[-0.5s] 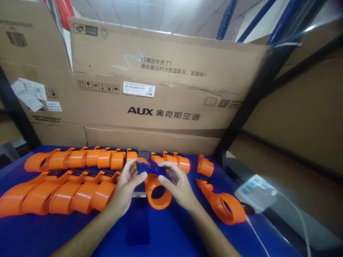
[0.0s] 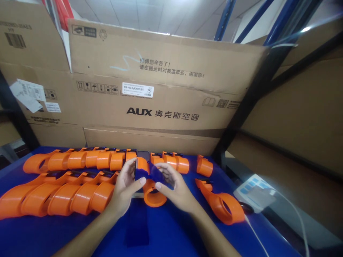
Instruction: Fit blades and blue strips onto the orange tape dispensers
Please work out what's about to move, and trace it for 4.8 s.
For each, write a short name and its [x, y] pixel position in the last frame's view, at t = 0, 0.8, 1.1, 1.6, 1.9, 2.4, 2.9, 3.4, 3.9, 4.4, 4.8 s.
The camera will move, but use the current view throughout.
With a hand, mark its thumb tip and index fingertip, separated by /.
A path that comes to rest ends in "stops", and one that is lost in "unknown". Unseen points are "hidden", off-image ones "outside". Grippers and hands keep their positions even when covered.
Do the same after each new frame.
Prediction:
orange tape dispenser with blue strip: [152, 184] [142, 170] [150, 173] [145, 174] [166, 156] [197, 155] [195, 164] stops
orange tape dispenser: [204, 166] [204, 166] [204, 166] [204, 166] [204, 166] hidden hidden hidden [211, 152] [153, 173] [137, 184]
small metal blade: [138, 195] [138, 195] [138, 195] [138, 195] [138, 195] [138, 195] [138, 195] [138, 195] [138, 195] [138, 195] [143, 188]
left hand: [144, 176]/[138, 158] [144, 174]/[137, 163] [140, 175]/[137, 157] [129, 161]/[131, 162] [131, 161]/[136, 156] [136, 167]/[141, 168] [135, 168]/[142, 168] [145, 173]/[148, 173] [143, 171]/[145, 170] [141, 167]/[143, 163] [132, 163]/[142, 170]
right hand: [156, 181]/[156, 167] [154, 187]/[154, 169] [158, 183]/[159, 162] [156, 201]/[156, 167] [170, 166]/[171, 159] [197, 151]/[212, 150] [202, 155]/[205, 154] [203, 166]/[207, 160] [209, 158]/[217, 153] [160, 177]/[164, 167] [153, 186]/[145, 184]

